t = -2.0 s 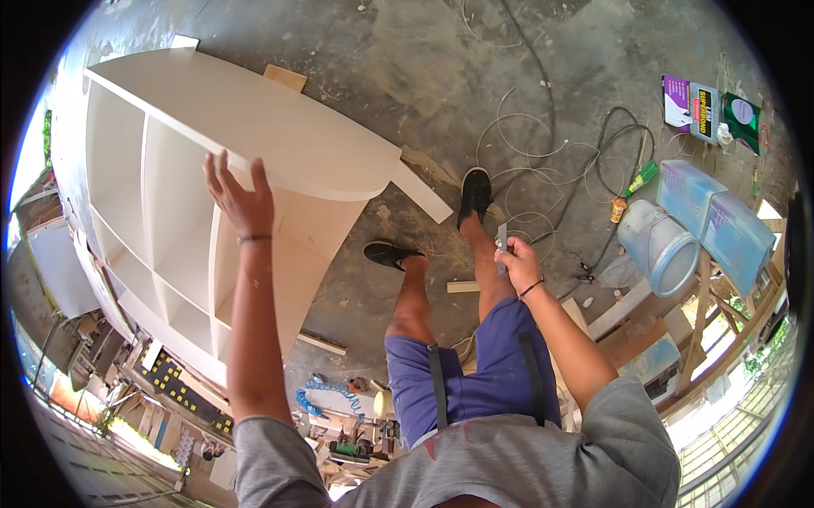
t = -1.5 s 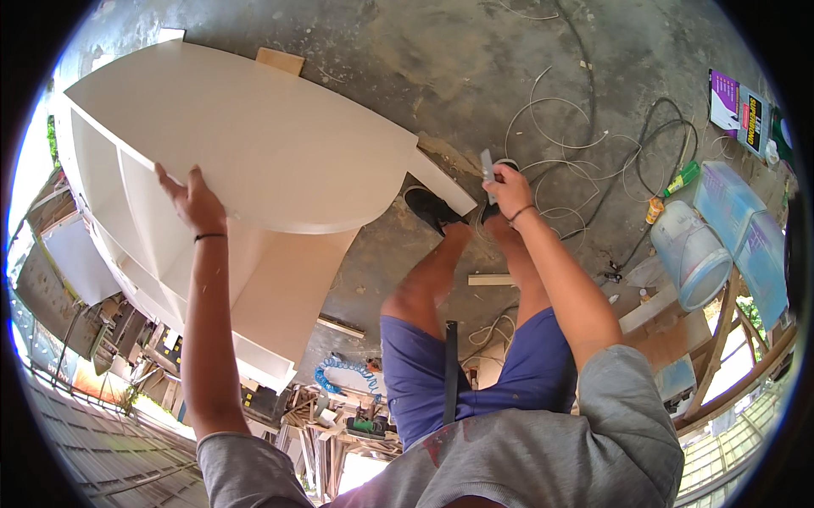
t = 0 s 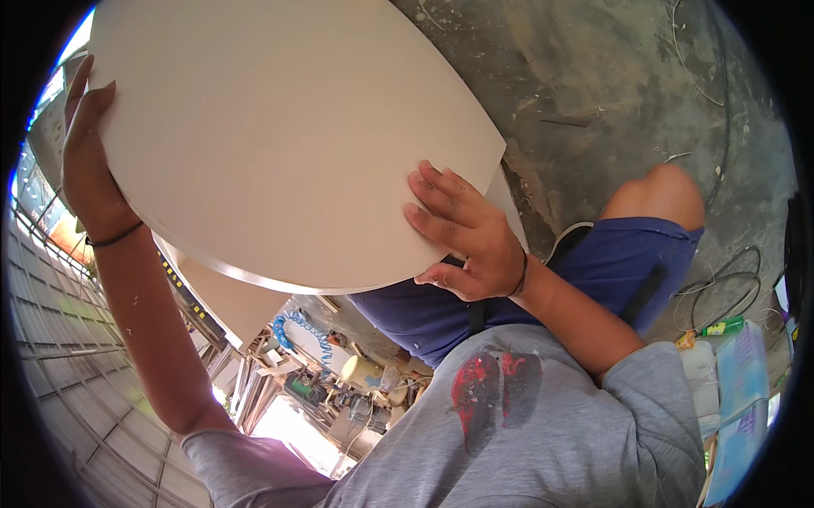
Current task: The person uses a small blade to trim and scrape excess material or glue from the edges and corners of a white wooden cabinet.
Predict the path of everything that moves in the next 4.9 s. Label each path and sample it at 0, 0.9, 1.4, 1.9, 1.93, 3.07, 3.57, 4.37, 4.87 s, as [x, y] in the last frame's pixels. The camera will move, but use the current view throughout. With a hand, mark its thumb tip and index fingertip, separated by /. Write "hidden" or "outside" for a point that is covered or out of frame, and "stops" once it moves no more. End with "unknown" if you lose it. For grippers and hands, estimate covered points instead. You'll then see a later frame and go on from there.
left hand: [104, 82]/[106, 59] [118, 67]/[122, 37] [136, 54]/[122, 23] [165, 16]/[148, 9] [162, 14]/[146, 6] unknown
right hand: [420, 280]/[405, 207] [388, 276]/[405, 202] [397, 255]/[415, 218] [238, 170]/[273, 146] [240, 165]/[272, 139] [513, 214]/[518, 202] [570, 161]/[570, 143] [573, 123]/[575, 111] [572, 120]/[574, 112]

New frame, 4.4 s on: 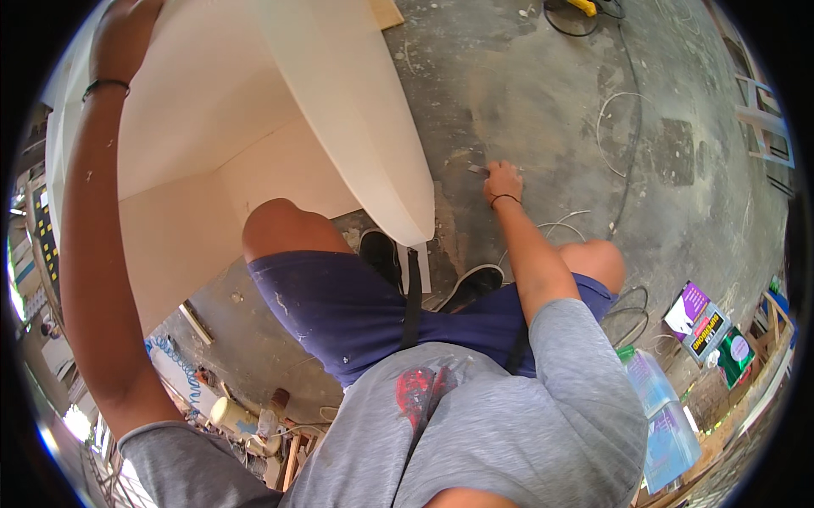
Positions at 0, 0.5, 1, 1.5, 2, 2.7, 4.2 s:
small metal blade: [481, 170] [483, 172] [469, 159] [469, 152] [441, 182] [423, 182] [431, 195]
right hand: [487, 179]/[491, 169] [487, 176]/[489, 170] [471, 171]/[474, 166] [470, 146]/[469, 141] [440, 188]/[441, 182] [423, 189]/[425, 181] [425, 204]/[433, 195]

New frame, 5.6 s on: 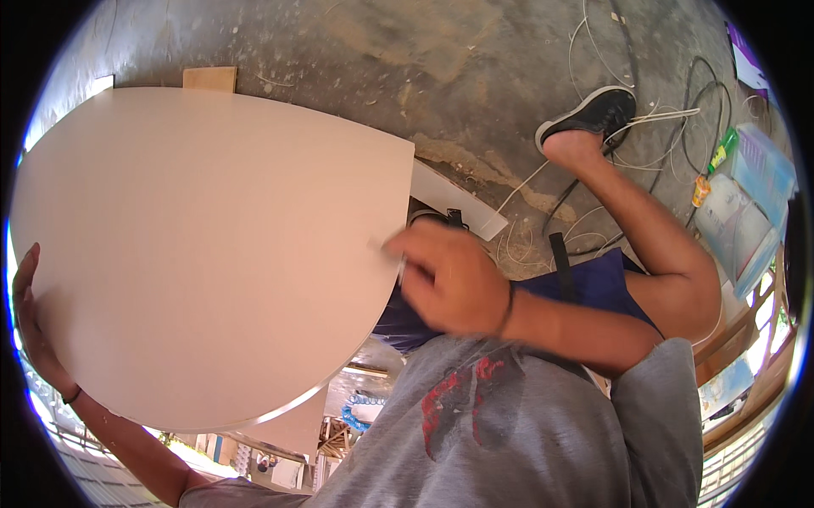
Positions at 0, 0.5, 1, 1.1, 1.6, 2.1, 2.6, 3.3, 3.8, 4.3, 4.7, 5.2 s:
small metal blade: [387, 250] [419, 147] [398, 172] [389, 213] [422, 148] [384, 231] [390, 206] [401, 187] [371, 273] [414, 146] [398, 174] [405, 159]
right hand: [409, 273]/[388, 257] [426, 159]/[421, 144] [411, 187]/[401, 174] [409, 230]/[389, 212] [428, 161]/[422, 146] [402, 252]/[386, 236] [410, 231]/[392, 216] [417, 203]/[395, 187] [413, 260]/[377, 246] [416, 161]/[417, 145] [411, 178]/[402, 162] [416, 171]/[401, 158]

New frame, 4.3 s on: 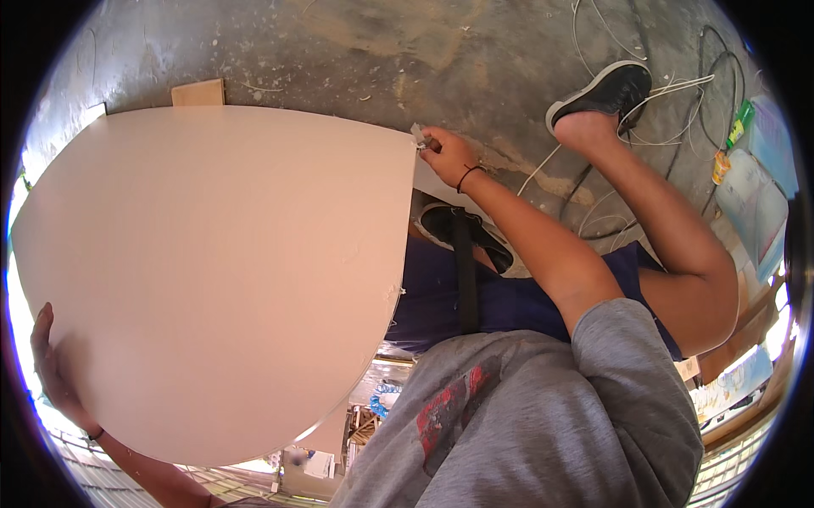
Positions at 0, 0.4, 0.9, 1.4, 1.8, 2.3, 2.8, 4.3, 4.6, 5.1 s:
small metal blade: [420, 137] [404, 170] [410, 153] [406, 152] [409, 143] [408, 145] [400, 159] [415, 158] [413, 165] [392, 206]
left hand: [52, 344]/[41, 310] [56, 355]/[50, 329] [61, 346]/[53, 325] [58, 351]/[43, 316] [57, 350]/[45, 315] [49, 343]/[39, 309] [53, 343]/[50, 315] [43, 338]/[42, 299] stops
right hand: [423, 153]/[422, 135] [418, 173]/[407, 156] [423, 164]/[406, 152] [421, 161]/[403, 148] [422, 155]/[404, 142] [422, 156]/[398, 146] [421, 165]/[397, 157] [428, 174]/[404, 163] [434, 176]/[404, 166] [423, 216]/[388, 207]

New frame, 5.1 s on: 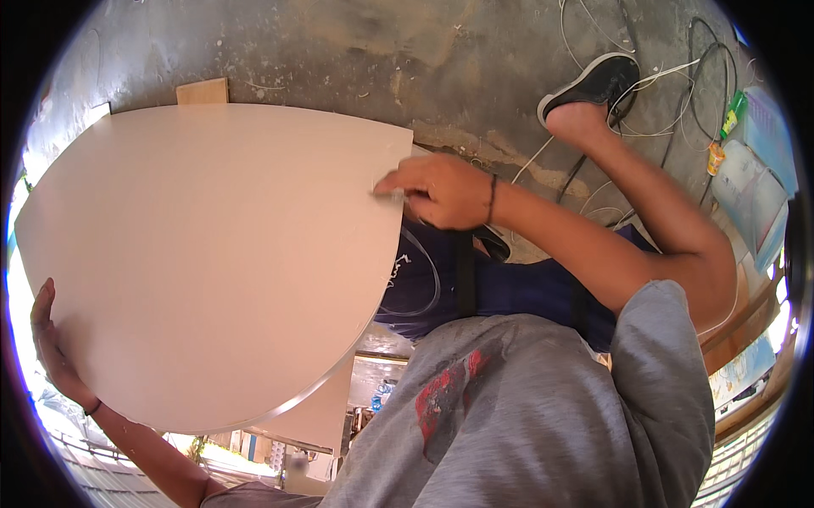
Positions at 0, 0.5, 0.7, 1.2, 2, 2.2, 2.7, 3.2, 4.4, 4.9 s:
small metal blade: [388, 194] [394, 181] [400, 180] [399, 178] [410, 159] [392, 194] [389, 206] [385, 227] [446, 292] [340, 43]
left hand: [47, 323]/[48, 282] [44, 324]/[40, 285] [43, 323]/[42, 283] [43, 325]/[42, 283] [46, 319]/[43, 284] [47, 315]/[44, 284] [44, 318]/[44, 280] [44, 298]/[42, 259] [36, 279]/[39, 258] [242, 361]/[173, 379]
right hand: [418, 203]/[384, 196] [414, 196]/[381, 187] [420, 190]/[391, 181] [422, 187]/[393, 176] [424, 165]/[404, 148] [412, 206]/[388, 186] [419, 212]/[387, 199] [411, 256]/[377, 221] [418, 310]/[395, 244] [386, 115]/[302, 55]

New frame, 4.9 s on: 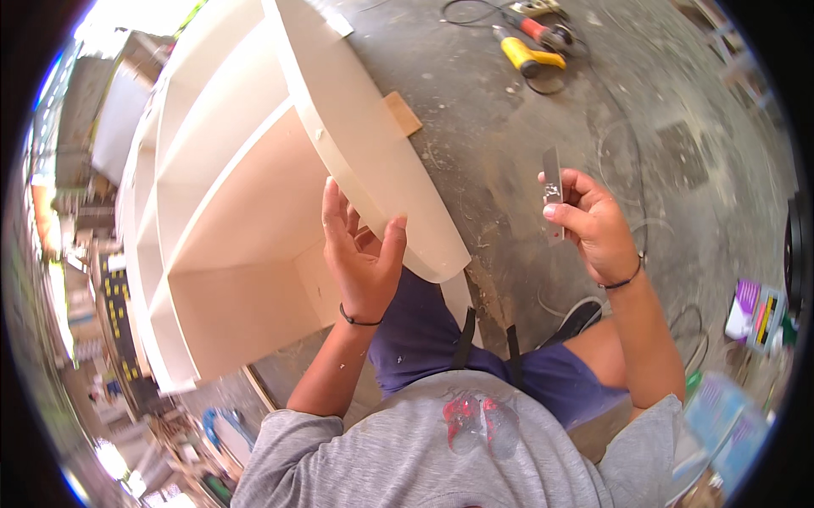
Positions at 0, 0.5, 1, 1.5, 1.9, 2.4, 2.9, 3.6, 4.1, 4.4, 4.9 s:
small metal blade: [553, 193] [567, 192] [543, 214] [536, 198] [520, 182] [344, 100] [441, 183] [543, 189] [528, 189] [519, 185] [537, 186]
left hand: [399, 219]/[330, 174] [347, 184]/[314, 174] [401, 247]/[378, 230] [407, 244]/[392, 227] [460, 253]/[430, 240] [495, 277]/[467, 260] [461, 252]/[458, 246] [335, 80]/[305, 77] [294, 60]/[286, 75] [296, 60]/[286, 74] [300, 63]/[281, 69]
right hand: [549, 212]/[542, 186] [573, 206]/[564, 195] [542, 219]/[531, 209] [539, 205]/[526, 194] [527, 199]/[514, 183] [361, 89]/[335, 101] [471, 186]/[433, 182] [545, 201]/[540, 184] [537, 207]/[529, 191] [530, 202]/[520, 185] [546, 205]/[539, 190]

